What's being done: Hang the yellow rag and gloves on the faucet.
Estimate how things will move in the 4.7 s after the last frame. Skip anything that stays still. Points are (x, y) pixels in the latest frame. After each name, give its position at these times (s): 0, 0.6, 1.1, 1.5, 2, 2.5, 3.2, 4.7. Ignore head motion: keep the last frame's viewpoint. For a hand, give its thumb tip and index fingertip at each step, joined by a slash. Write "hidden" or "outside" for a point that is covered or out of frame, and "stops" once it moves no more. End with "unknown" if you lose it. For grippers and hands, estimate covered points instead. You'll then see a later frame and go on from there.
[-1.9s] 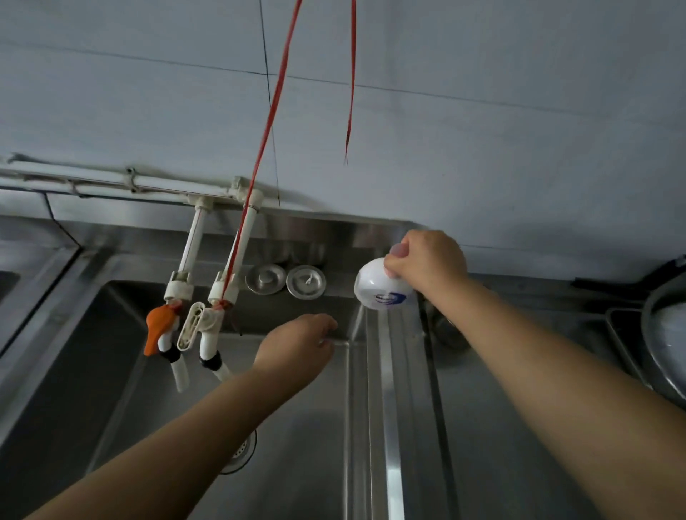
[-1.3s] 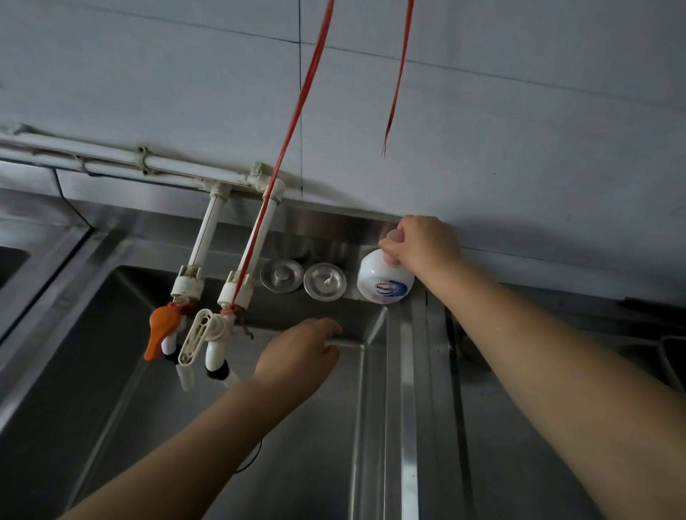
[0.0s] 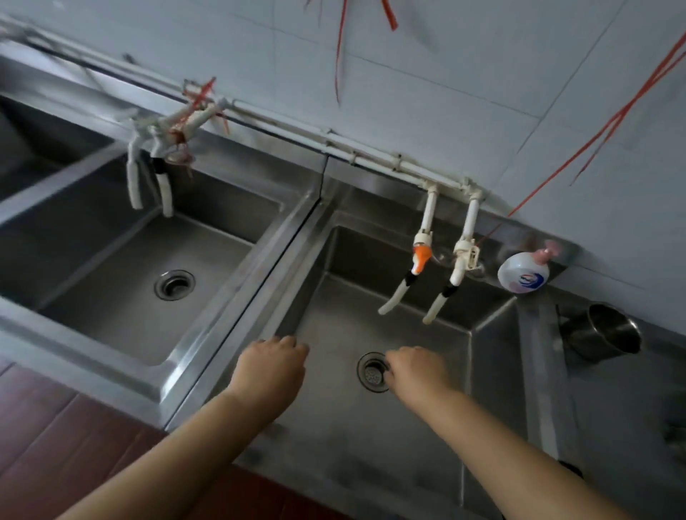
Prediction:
left hand: (301, 357)/(304, 351) outside outside outside outside outside outside outside
right hand: (386, 364)/(390, 364) (125, 368)/(141, 371) (9, 282)/(30, 281) outside outside outside outside outside

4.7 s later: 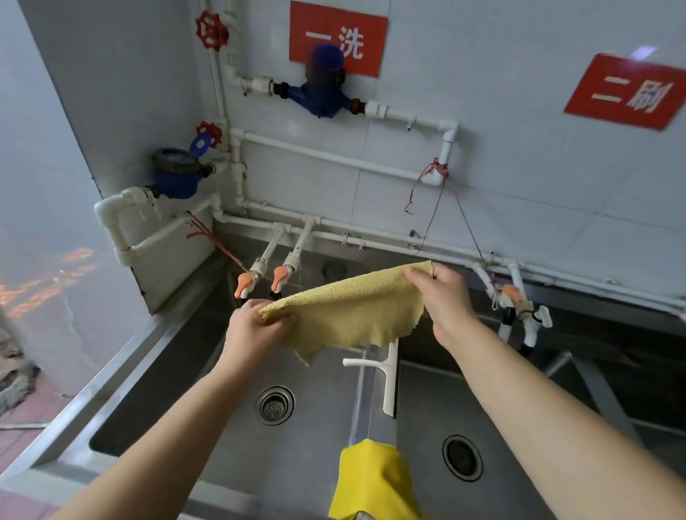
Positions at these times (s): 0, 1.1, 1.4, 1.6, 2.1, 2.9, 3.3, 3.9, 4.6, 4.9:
pale yellow rag: (348, 311) (404, 413) (418, 406) (418, 411) (393, 439) (383, 434) (388, 469) outside outside outside
left hand: (293, 315)/(290, 315) (353, 396)/(360, 413) (377, 451)/(369, 414) (386, 451)/(384, 422) (360, 432)/(353, 452) (366, 412)/(372, 414) (364, 439)/(368, 404) (534, 496)/(522, 497) outside outside
right hand: (407, 267)/(404, 271) (460, 364)/(456, 366) (439, 358)/(438, 362) (439, 359)/(439, 362) (466, 387)/(493, 410) (445, 424)/(397, 430) (418, 474)/(425, 441) outside outside outside

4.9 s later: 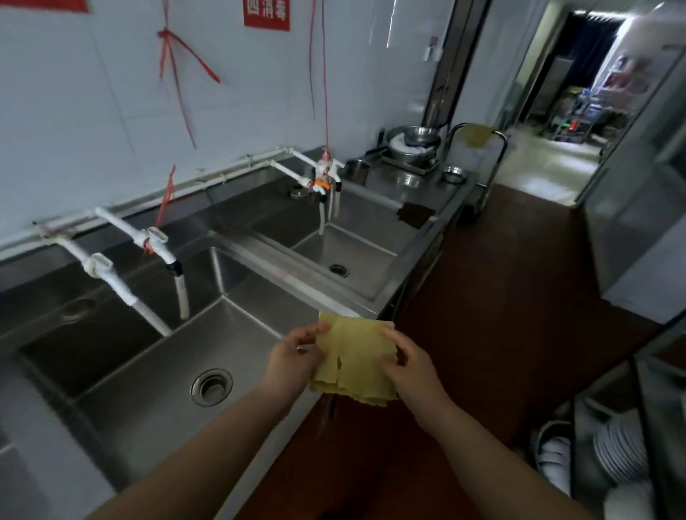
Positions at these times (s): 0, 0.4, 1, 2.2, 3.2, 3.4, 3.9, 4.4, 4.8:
pale yellow rag: (356, 357) (411, 267) (440, 213) (361, 187) (351, 186) (351, 185) (351, 185) (351, 185) hidden
left hand: (323, 347)/(328, 326) (395, 260)/(393, 243) (438, 209)/(428, 198) (364, 185)/(353, 178) (353, 186)/(346, 179) (358, 185)/(353, 181) (376, 208)/(371, 208) (396, 274)/(386, 277) (400, 357)/(388, 364)
right hand: (376, 357)/(372, 327) (434, 260)/(428, 249) (459, 201)/(453, 194) (375, 174)/(364, 171) (367, 176)/(359, 172) (373, 177)/(365, 176) (379, 196)/(375, 201) (381, 247)/(376, 251) (355, 302)/(347, 307)

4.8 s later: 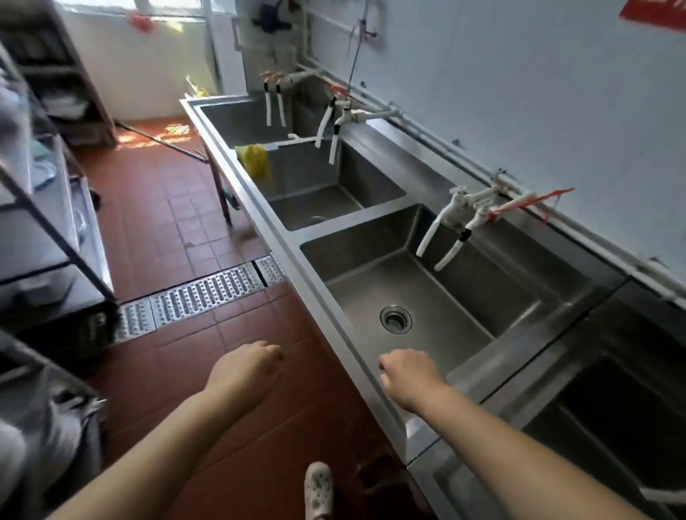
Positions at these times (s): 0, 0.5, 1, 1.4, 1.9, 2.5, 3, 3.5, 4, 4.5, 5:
yellow rubber gloves: (253, 161) (253, 161) (253, 161) (253, 161) (253, 161) (246, 163) (242, 145) (244, 120) (259, 137) (284, 168) (289, 171)
left hand: (283, 360)/(287, 354) (209, 227)/(215, 226) (150, 154)/(157, 155) (153, 134)/(161, 135) (170, 114)/(176, 117) (201, 110)/(208, 114) (232, 106)/(242, 108) (245, 89)/(248, 90) (264, 113)/(275, 115) (286, 129)/(294, 131) (279, 125)/(282, 130)
right hand: (382, 366)/(384, 364) (302, 228)/(303, 234) (239, 167)/(239, 174) (229, 145)/(229, 150) (246, 135)/(248, 135) (251, 136)/(256, 139) (243, 120)/(246, 123) (248, 97)/(251, 98) (259, 113)/(260, 113) (285, 147)/(287, 146) (291, 147)/(295, 147)

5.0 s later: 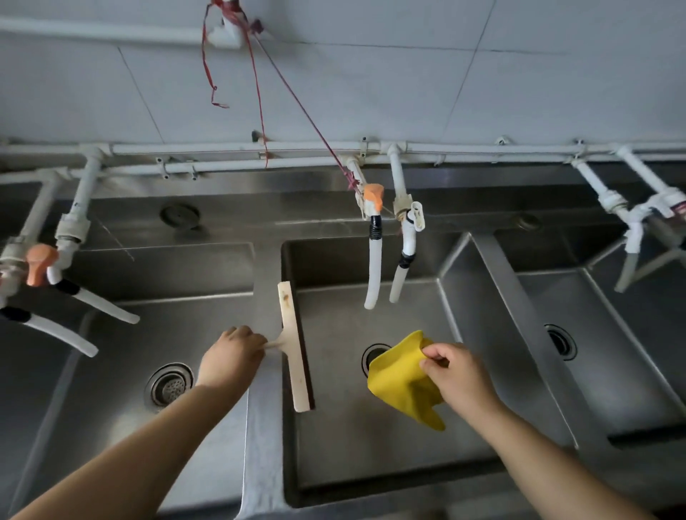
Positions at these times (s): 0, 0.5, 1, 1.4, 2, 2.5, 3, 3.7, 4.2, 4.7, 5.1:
yellow rubber gloves: (405, 381) (476, 455) outside outside outside outside outside outside outside outside outside
white squeegee: (289, 344) (352, 409) (536, 439) outside outside outside outside outside outside stops
left hand: (259, 343)/(265, 342) (317, 418)/(319, 419) (515, 455)/(508, 456) outside outside outside outside outside outside outside outside
right hand: (422, 361)/(420, 353) (516, 443)/(517, 429) outside outside outside outside outside outside outside outside outside

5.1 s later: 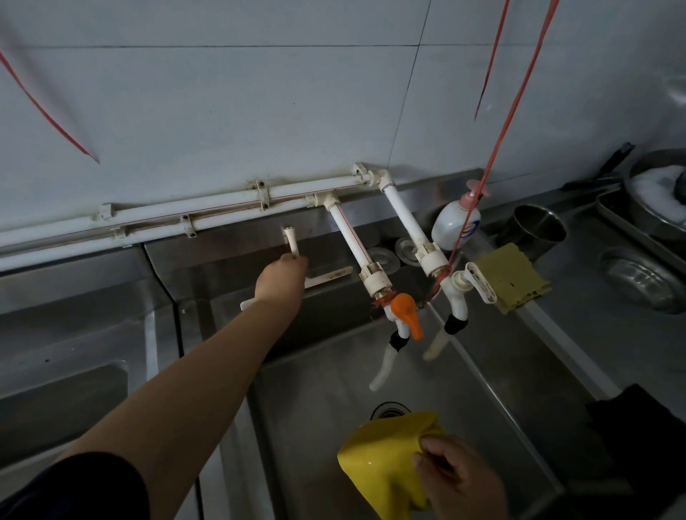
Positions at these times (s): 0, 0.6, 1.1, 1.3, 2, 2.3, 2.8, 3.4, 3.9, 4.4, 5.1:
yellow rubber gloves: (388, 461) (383, 461) (390, 476) (392, 502) (478, 484) (554, 348) (495, 211) (467, 234) (468, 234) (464, 239) (499, 222)
left hand: (290, 280)/(298, 267) (288, 279)/(303, 248) (351, 336)/(373, 316) (371, 419)/(434, 400) (504, 396)/(517, 382) (543, 259)/(559, 253) (444, 159)/(452, 154) (451, 179)/(455, 177) (465, 193)/(483, 179) (427, 239)/(425, 244) (449, 206)/(465, 210)
right hand: (402, 462)/(416, 424) (401, 463)/(401, 443) (410, 462)/(406, 455) (422, 473)/(410, 464) (516, 433)/(522, 428) (582, 309)/(597, 307) (534, 176)/(525, 172) (491, 202)/(479, 198) (487, 213)/(483, 205) (492, 216)/(489, 209) (514, 187)/(520, 182)

